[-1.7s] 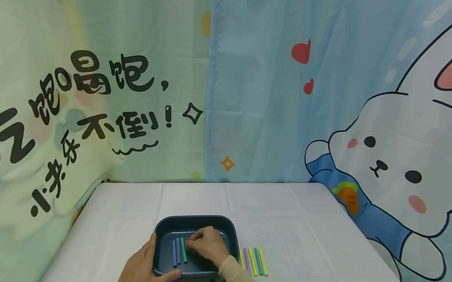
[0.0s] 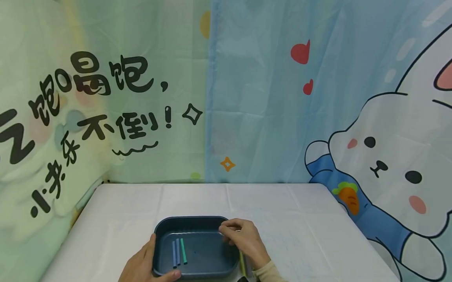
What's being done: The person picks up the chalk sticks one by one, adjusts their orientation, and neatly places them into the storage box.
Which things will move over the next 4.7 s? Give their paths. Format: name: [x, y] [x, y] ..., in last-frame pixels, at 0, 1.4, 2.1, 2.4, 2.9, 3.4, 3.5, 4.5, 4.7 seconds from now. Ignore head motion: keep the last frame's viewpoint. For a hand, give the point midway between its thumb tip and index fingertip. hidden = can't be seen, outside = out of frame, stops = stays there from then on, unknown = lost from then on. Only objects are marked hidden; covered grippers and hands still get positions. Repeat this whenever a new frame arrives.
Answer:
yellow chalk stick: [263, 263] [263, 263] [263, 263] [263, 262] [263, 263] [263, 262] [263, 261] [254, 250] [251, 248]
right hand: [235, 220] [275, 241] [274, 248] [273, 248] [273, 248] [274, 248] [274, 248] [266, 234] [263, 232]

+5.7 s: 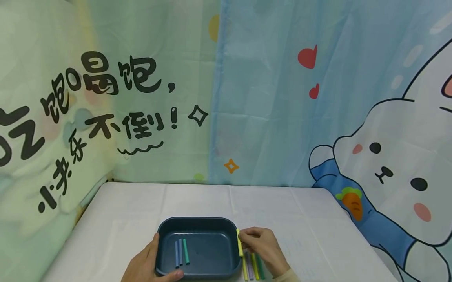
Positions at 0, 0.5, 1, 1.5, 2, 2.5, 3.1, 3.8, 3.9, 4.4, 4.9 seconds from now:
yellow chalk stick: [239, 243] [231, 237] [222, 234] [213, 231] [205, 232] [198, 240] [192, 245] [190, 249] stops
right hand: [252, 227] [244, 222] [236, 219] [228, 217] [221, 219] [214, 227] [209, 233] stops

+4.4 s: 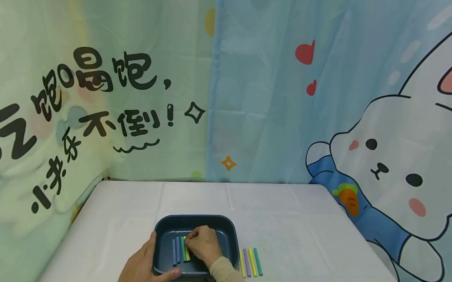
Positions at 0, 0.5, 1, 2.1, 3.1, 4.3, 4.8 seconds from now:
right hand: [205, 235] [206, 233] [211, 232] [230, 223] [258, 225] [270, 247] [268, 248]

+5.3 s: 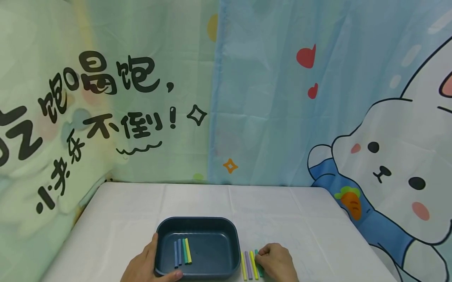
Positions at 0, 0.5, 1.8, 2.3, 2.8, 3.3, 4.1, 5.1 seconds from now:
green chalk stick: [259, 263] [260, 263] [255, 248] [248, 242] [241, 240] [234, 237] [221, 234] [198, 238]
right hand: [271, 250] [272, 249] [268, 233] [261, 227] [253, 225] [247, 223] [235, 220] [213, 226]

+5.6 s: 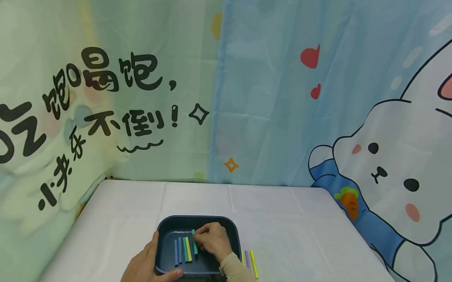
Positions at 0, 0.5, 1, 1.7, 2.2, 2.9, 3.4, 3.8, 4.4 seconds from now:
right hand: [211, 230] [209, 234] [209, 236] [209, 232] [213, 229] [231, 223] [245, 225] [257, 230] [267, 243]

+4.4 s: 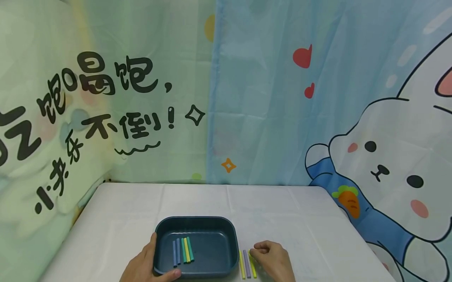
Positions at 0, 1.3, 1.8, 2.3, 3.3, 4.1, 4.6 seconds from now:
yellow chalk stick: [253, 264] [252, 263] [252, 259] [248, 253] [234, 241] [217, 235] [208, 235]
right hand: [265, 243] [264, 248] [264, 244] [261, 238] [247, 225] [231, 221] [224, 222]

